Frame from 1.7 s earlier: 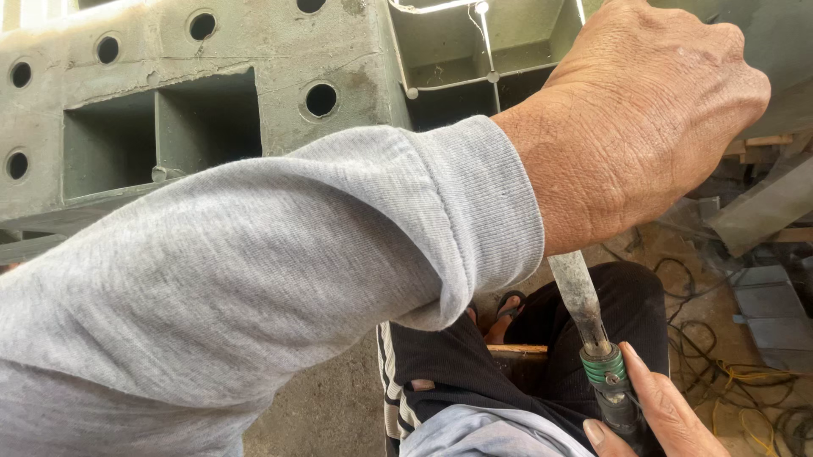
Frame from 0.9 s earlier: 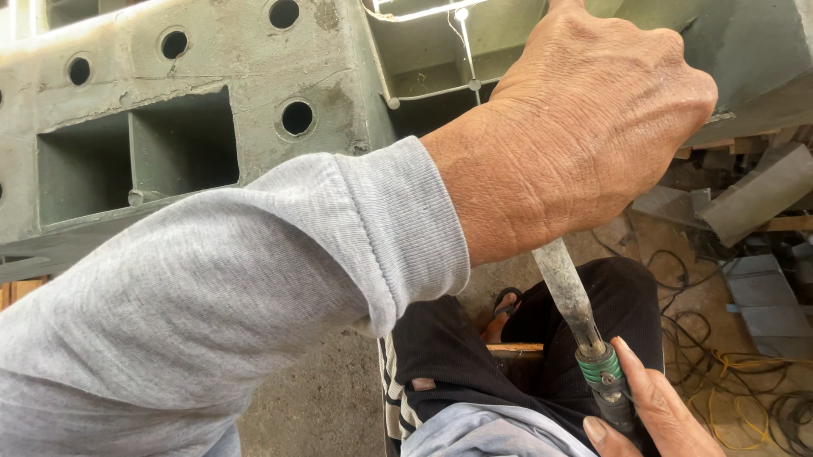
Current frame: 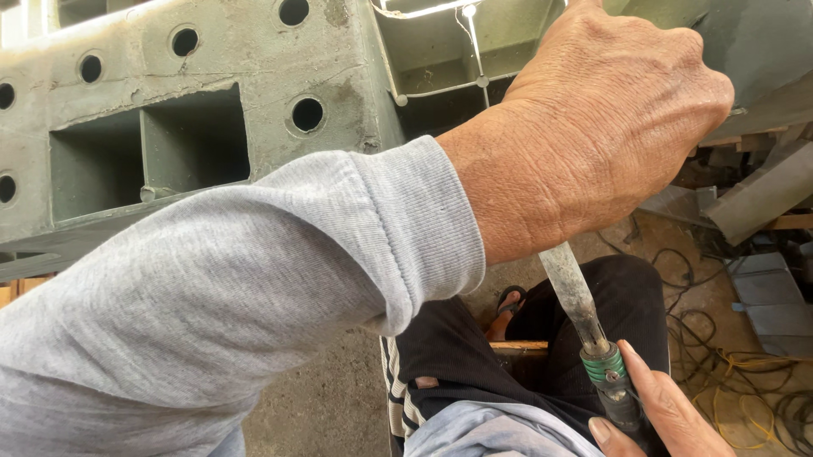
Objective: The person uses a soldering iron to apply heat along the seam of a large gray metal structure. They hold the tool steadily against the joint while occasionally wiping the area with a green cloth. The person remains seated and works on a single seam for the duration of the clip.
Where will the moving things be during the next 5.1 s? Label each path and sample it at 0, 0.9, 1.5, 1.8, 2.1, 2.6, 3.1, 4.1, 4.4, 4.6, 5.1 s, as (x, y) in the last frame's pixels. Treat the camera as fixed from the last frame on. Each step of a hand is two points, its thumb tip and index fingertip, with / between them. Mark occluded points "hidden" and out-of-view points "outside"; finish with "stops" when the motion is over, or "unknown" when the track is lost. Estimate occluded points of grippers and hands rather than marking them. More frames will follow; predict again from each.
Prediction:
soldering iron with green collar and black handle: (577, 301) (582, 305) (561, 284) (560, 302) (558, 283) (557, 268) (559, 250) (583, 240) (576, 252) (582, 248) (592, 250)
left hand: (646, 126)/(659, 112) (664, 132)/(667, 122) (649, 112)/(652, 103) (542, 113)/(531, 100) (520, 100)/(517, 88) (578, 90)/(578, 85) (584, 99)/(574, 73) (583, 92)/(548, 91) (564, 100)/(532, 109) (562, 103)/(537, 99) (559, 111)/(522, 111)
right hand: (595, 415)/(626, 346) (598, 421)/(631, 350) (581, 397)/(605, 325) (558, 396)/(573, 339) (578, 358)/(566, 320) (565, 335)/(564, 295) (577, 305)/(592, 262) (625, 294)/(660, 251) (616, 309)/(649, 265) (619, 301)/(654, 256) (622, 310)/(657, 269)

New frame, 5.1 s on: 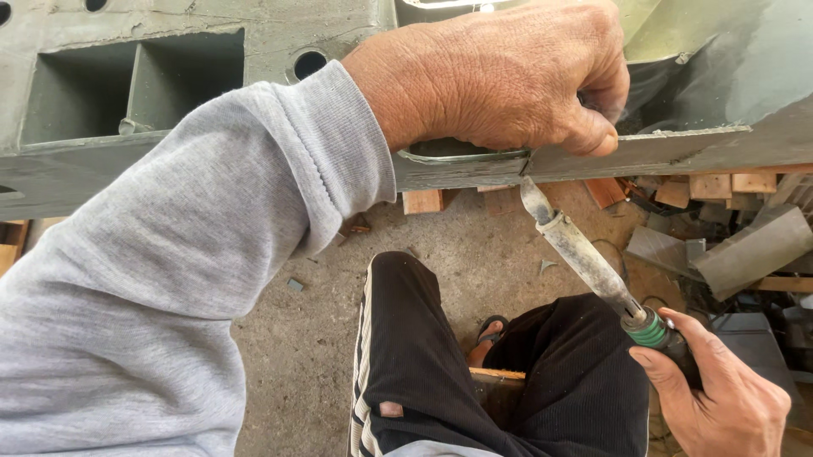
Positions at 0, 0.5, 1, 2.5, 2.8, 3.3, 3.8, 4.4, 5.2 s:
soldering iron with green collar and black handle: (608, 286) (616, 284) (630, 275) (637, 273) (637, 273) (636, 271) (635, 270) (634, 268) (640, 284)
left hand: (597, 144)/(561, 140) (598, 142)/(584, 131) (594, 145)/(582, 130) (589, 153)/(579, 126) (584, 151)/(579, 128) (589, 156)/(578, 129) (586, 156)/(579, 130) (581, 158)/(573, 135) (589, 144)/(571, 139)
right hand: (634, 349)/(673, 312) (650, 349)/(685, 313) (667, 336)/(700, 295) (677, 331)/(708, 286) (674, 333)/(707, 285) (674, 330)/(706, 284) (674, 329)/(706, 280) (672, 328)/(707, 281) (673, 340)/(704, 303)

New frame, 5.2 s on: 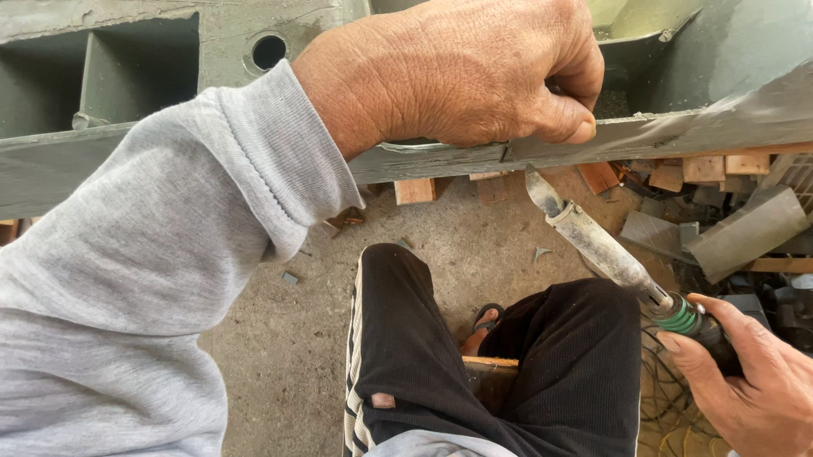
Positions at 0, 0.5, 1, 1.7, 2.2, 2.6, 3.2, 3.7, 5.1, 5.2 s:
soldering iron with green collar and black handle: (633, 275) (634, 269) (650, 255) (640, 262) (648, 255) (645, 253) (646, 251) (645, 252) (639, 269) (639, 269)
right hand: (666, 331)/(697, 293) (672, 322)/(703, 286) (697, 315)/(733, 269) (686, 316)/(725, 269) (691, 312)/(730, 265) (692, 314)/(730, 270) (691, 313)/(729, 270) (692, 313)/(730, 268) (682, 327)/(720, 293) (680, 326)/(718, 295)

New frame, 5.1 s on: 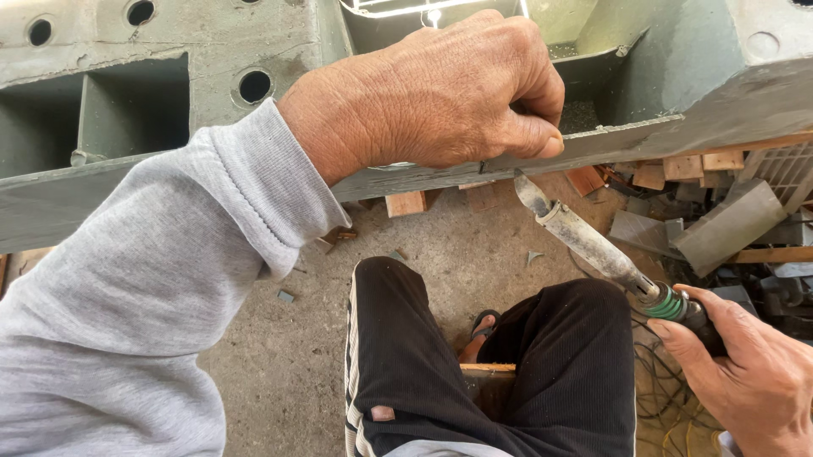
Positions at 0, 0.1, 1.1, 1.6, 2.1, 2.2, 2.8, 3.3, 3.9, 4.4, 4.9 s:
soldering iron with green collar and black handle: (615, 265) (616, 265) (586, 268) (590, 274) (591, 270) (590, 268) (589, 267) (592, 264) (591, 271) (600, 274) (607, 261)
left hand: (553, 142)/(534, 144) (550, 144)/(529, 146) (541, 147)/(536, 127) (533, 171)/(519, 149) (540, 166)/(524, 151) (538, 165)/(523, 152) (535, 164)/(517, 150) (537, 163)/(522, 146) (528, 155)/(516, 139) (531, 152)/(518, 137) (537, 155)/(521, 140)
right hand: (658, 319)/(690, 284) (657, 318)/(689, 286) (621, 329)/(644, 292) (628, 333)/(657, 293) (632, 327)/(659, 285) (634, 327)/(661, 286) (630, 326)/(657, 282) (633, 322)/(659, 281) (640, 324)/(660, 301) (647, 328)/(667, 307) (668, 324)/(692, 297)

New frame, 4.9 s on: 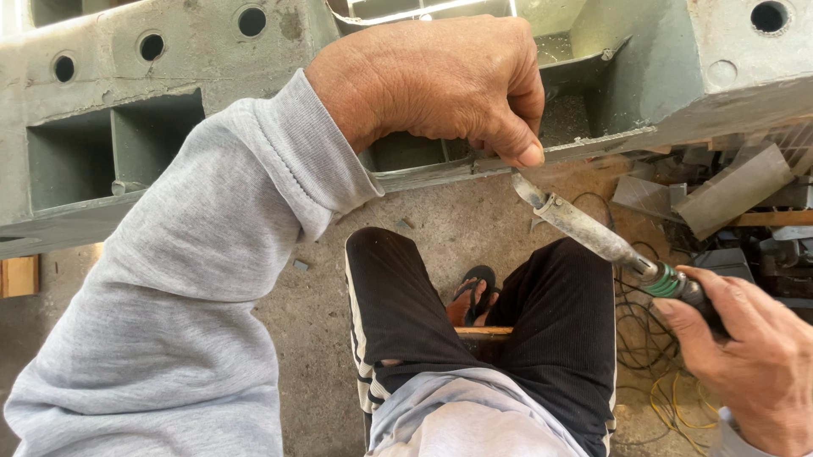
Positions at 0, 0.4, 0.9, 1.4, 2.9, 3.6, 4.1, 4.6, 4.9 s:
soldering iron with green collar and black handle: (611, 246) (628, 229) (626, 225) (626, 224) (619, 253) (619, 250) (622, 250) stops
left hand: (535, 161)/(520, 144) (530, 168)/(515, 149) (524, 176)/(510, 158) (531, 175)/(517, 154) (561, 125)/(550, 133) (561, 127)/(546, 131) (594, 136)/(569, 129) (604, 141)/(561, 143) (604, 151)/(565, 148)
right hand: (668, 305)/(693, 280) (683, 269)/(707, 233) (681, 259)/(708, 235) (680, 259)/(709, 237) (677, 295)/(699, 274) (675, 293)/(699, 269) (676, 295)/(702, 269) (675, 287)/(705, 257) (675, 290)/(704, 254)

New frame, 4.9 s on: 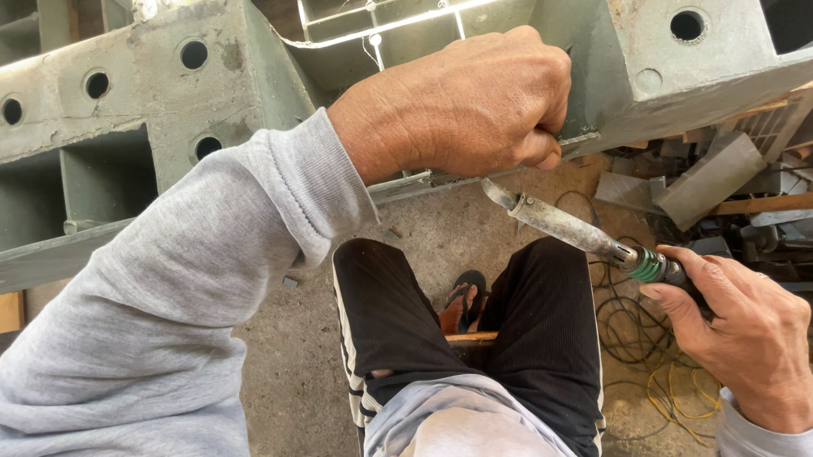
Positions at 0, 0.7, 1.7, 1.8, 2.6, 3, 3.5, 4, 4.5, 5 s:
soldering iron with green collar and black handle: (593, 241) (577, 262) (577, 253) (578, 252) (503, 273) (503, 272) (499, 267) (493, 274) stops
left hand: (553, 156)/(517, 156) (556, 160)/(517, 155) (550, 173)/(506, 164) (551, 170)/(504, 161) (457, 170)/(453, 161) (461, 176)/(460, 164) (458, 170)/(457, 163) (451, 165)/(455, 158) stops
right hand: (645, 282)/(669, 244) (617, 316)/(642, 285) (621, 302)/(643, 267) (622, 303)/(641, 271) (527, 322)/(540, 300) (530, 323)/(542, 300) (520, 321)/(528, 299) (512, 334)/(513, 308) (508, 336)/(503, 318) (510, 339)/(500, 324)

